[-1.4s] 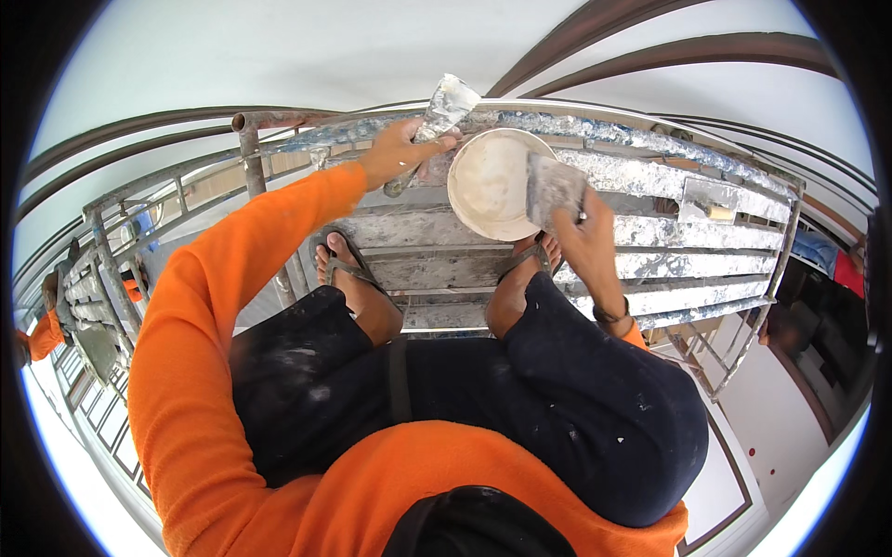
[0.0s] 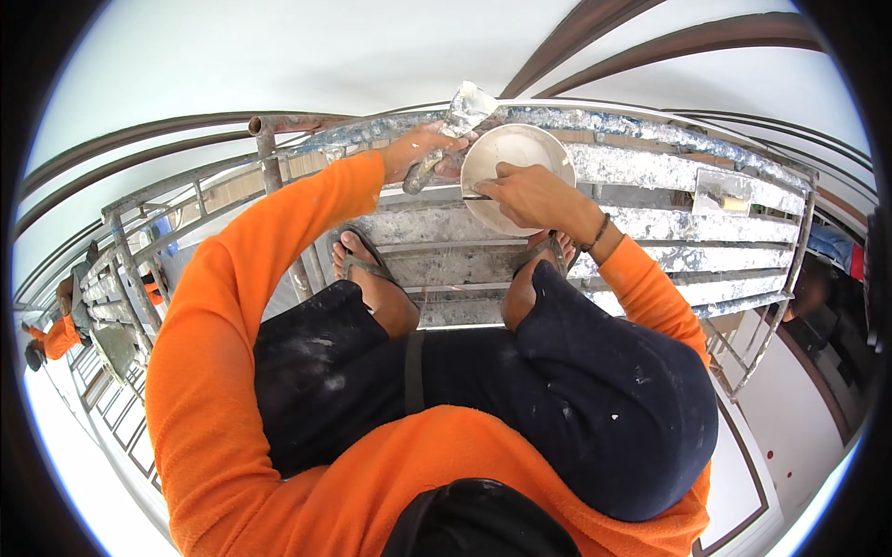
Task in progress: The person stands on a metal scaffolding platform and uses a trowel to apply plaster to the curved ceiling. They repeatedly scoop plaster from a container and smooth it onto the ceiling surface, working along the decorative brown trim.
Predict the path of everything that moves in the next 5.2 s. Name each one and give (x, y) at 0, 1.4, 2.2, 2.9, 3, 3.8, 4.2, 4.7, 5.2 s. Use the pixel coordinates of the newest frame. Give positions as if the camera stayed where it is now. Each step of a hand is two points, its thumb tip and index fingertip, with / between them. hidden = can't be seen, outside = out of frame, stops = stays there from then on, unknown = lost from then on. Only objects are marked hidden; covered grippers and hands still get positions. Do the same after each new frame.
narrow putty knife with handle: (454, 130) (456, 169) (465, 162) (481, 177) (485, 175) (477, 170) (489, 171) (484, 173) (479, 177)
wide rectangular plaster scraper: (485, 198) (558, 175) (601, 169) (579, 199) (582, 197) (616, 177) (639, 164) (641, 208) (635, 183)
left hand: (469, 142)/(473, 135) (459, 193)/(463, 218) (459, 190)/(462, 209) (491, 202)/(479, 219) (491, 202)/(481, 219) (471, 197)/(473, 222) (480, 199)/(478, 222) (482, 193)/(480, 222) (468, 203)/(454, 225)
right hand: (504, 204)/(488, 189) (565, 217)/(567, 203) (608, 190)/(614, 167) (560, 230)/(577, 208) (563, 226)/(578, 204) (612, 195)/(619, 176) (654, 175)/(652, 147) (629, 220)/(641, 199) (632, 208)/(651, 193)

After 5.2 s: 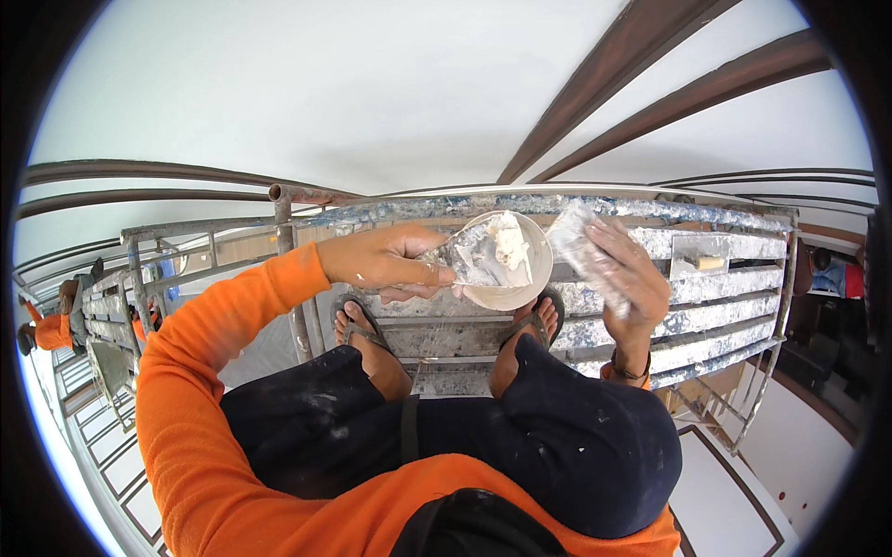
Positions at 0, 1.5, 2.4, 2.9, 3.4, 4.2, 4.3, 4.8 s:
narrow putty knife with handle: (463, 256) (480, 216) (487, 224) (469, 223) (490, 218) (481, 216) stops
wide rectangular plaster scraper: (591, 255) (541, 227) (567, 216) (548, 238) (569, 212) (576, 217) (577, 215) (570, 213)
left hand: (453, 276)/(442, 295) (480, 240)/(501, 222) (480, 247)/(493, 232) (461, 228)/(476, 233) (475, 238)/(486, 231) (469, 230)/(487, 232) (469, 233)/(487, 230) (465, 252)/(483, 207)
right hand: (590, 276)/(605, 262) (550, 256)/(542, 214) (572, 232)/(578, 209) (552, 248)/(555, 230) (571, 228)/(582, 205) (586, 221)/(593, 207) (586, 220)/(597, 202) (583, 213)/(592, 196)

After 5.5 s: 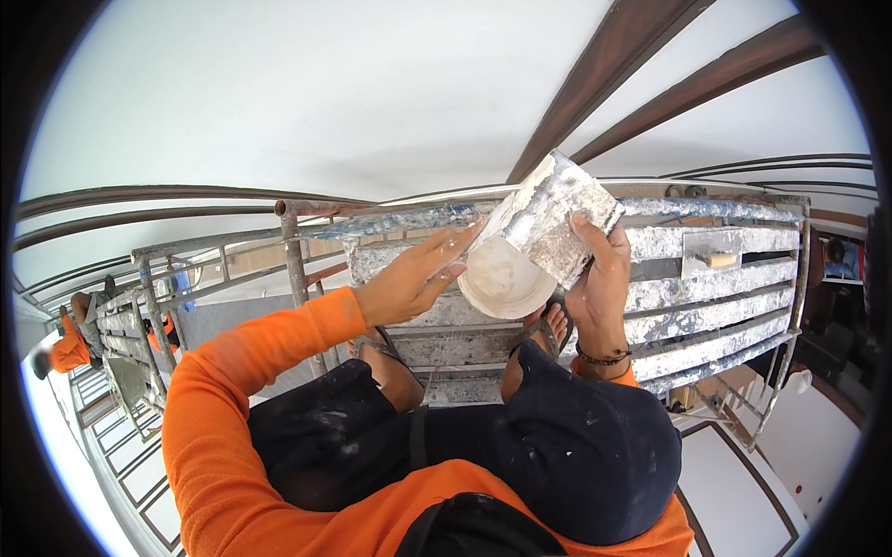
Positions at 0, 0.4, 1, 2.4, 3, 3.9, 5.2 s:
narrow putty knife with handle: (485, 228) (453, 220) (472, 235) (467, 223) (462, 228) (428, 244) (290, 303)
wide rectangular plaster scraper: (560, 217) (574, 217) (536, 221) (538, 212) (534, 215) (573, 209) hidden
left hand: (461, 269)/(479, 218) (445, 250)/(458, 220) (456, 267)/(471, 218) (454, 255)/(464, 215) (456, 257)/(461, 213) (439, 258)/(437, 245) (302, 285)/(317, 303)
right hand: (580, 218)/(582, 198) (594, 219)/(597, 198) (555, 216)/(553, 200) (552, 211)/(558, 189) (547, 212)/(551, 191) (566, 243)/(581, 205) unknown

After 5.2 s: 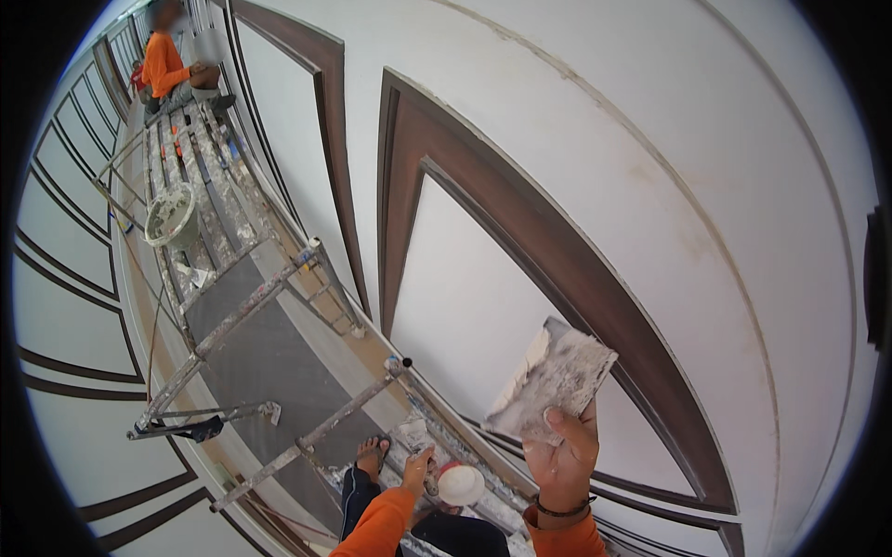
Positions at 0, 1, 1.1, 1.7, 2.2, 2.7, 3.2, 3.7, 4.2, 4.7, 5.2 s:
narrow putty knife with handle: (417, 444) (400, 427) (394, 428) (275, 446) (357, 489) (384, 508) (383, 506) (386, 502) stops
wide rectangular plaster scraper: (553, 383) (615, 219) (611, 214) (610, 169) (605, 153) (627, 149) (692, 200) (634, 98) (542, 82) (553, 101) (666, 183)
left hand: (433, 448)/(431, 458) (416, 429)/(432, 442) (408, 426)/(426, 437) (279, 444)/(292, 448) (364, 484)/(379, 488) (390, 503)/(403, 508) (388, 500)/(401, 503) (392, 496)/(406, 500) (383, 494)/(395, 497) stops
right hand: (552, 417)/(562, 358) (628, 275)/(614, 250) (633, 265)/(605, 218) (651, 228)/(607, 129) (637, 217)/(584, 130) (645, 193)/(612, 132) (693, 224)/(691, 177) (665, 152)/(633, 76) (574, 126)/(523, 77) (577, 136)/(527, 90) (668, 216)/(666, 172)

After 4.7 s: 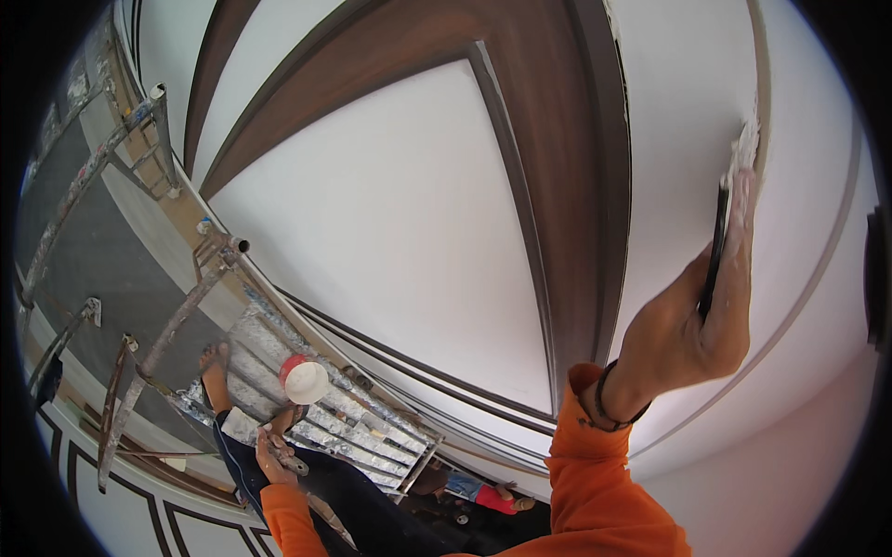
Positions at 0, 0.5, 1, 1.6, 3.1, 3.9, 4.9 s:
narrow putty knife with handle: (259, 437) (257, 436) (257, 430) (257, 431) (256, 429) (261, 425) (263, 420)
wide rectangular plaster scraper: (732, 216) (718, 298) (736, 299) (769, 249) (764, 149) (771, 225) (759, 243)
left hand: (256, 430)/(267, 428) (254, 429)/(266, 426) (255, 425)/(266, 418) (255, 422)/(265, 422) (251, 419)/(262, 421) (254, 416)/(265, 416) (249, 412)/(268, 412)
right hand: (713, 241)/(729, 188) (705, 315)/(724, 296) (721, 320)/(754, 281) (760, 270)/(786, 231) (743, 195)/(771, 110) (763, 241)/(780, 197) (747, 274)/(768, 231)

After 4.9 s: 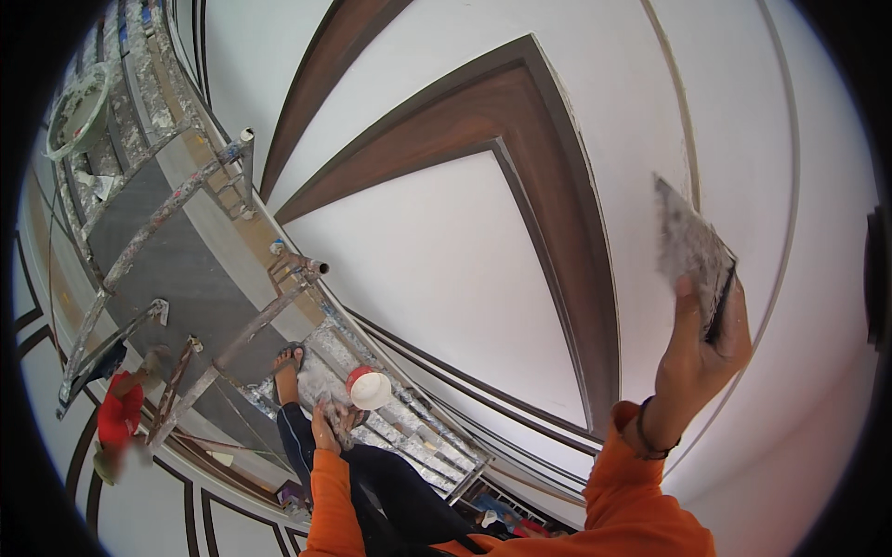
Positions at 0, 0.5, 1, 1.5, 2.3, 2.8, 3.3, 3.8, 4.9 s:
narrow putty knife with handle: (332, 408) (463, 394) (458, 388) (405, 420) (373, 433) (356, 434) (360, 428) (354, 427) (353, 421)
wide rectangular plaster scraper: (694, 255) (605, 300) (571, 411) (549, 357) (694, 316) (712, 311) (724, 307) (721, 326) (727, 268)
left hand: (321, 400)/(337, 402) (442, 408)/(476, 401) (440, 399)/(471, 398) (382, 431)/(412, 419) (371, 432)/(380, 442) (351, 433)/(359, 434) (352, 426)/(363, 438) (347, 427)/(356, 428) (348, 420)/(359, 421)
right hand: (685, 280)/(703, 245) (614, 333)/(639, 284) (566, 430)/(573, 407) (551, 371)/(553, 354) (688, 332)/(701, 313) (704, 324)/(722, 310) (712, 320)/(731, 308) (716, 344)/(728, 337) (720, 281)/(741, 257)

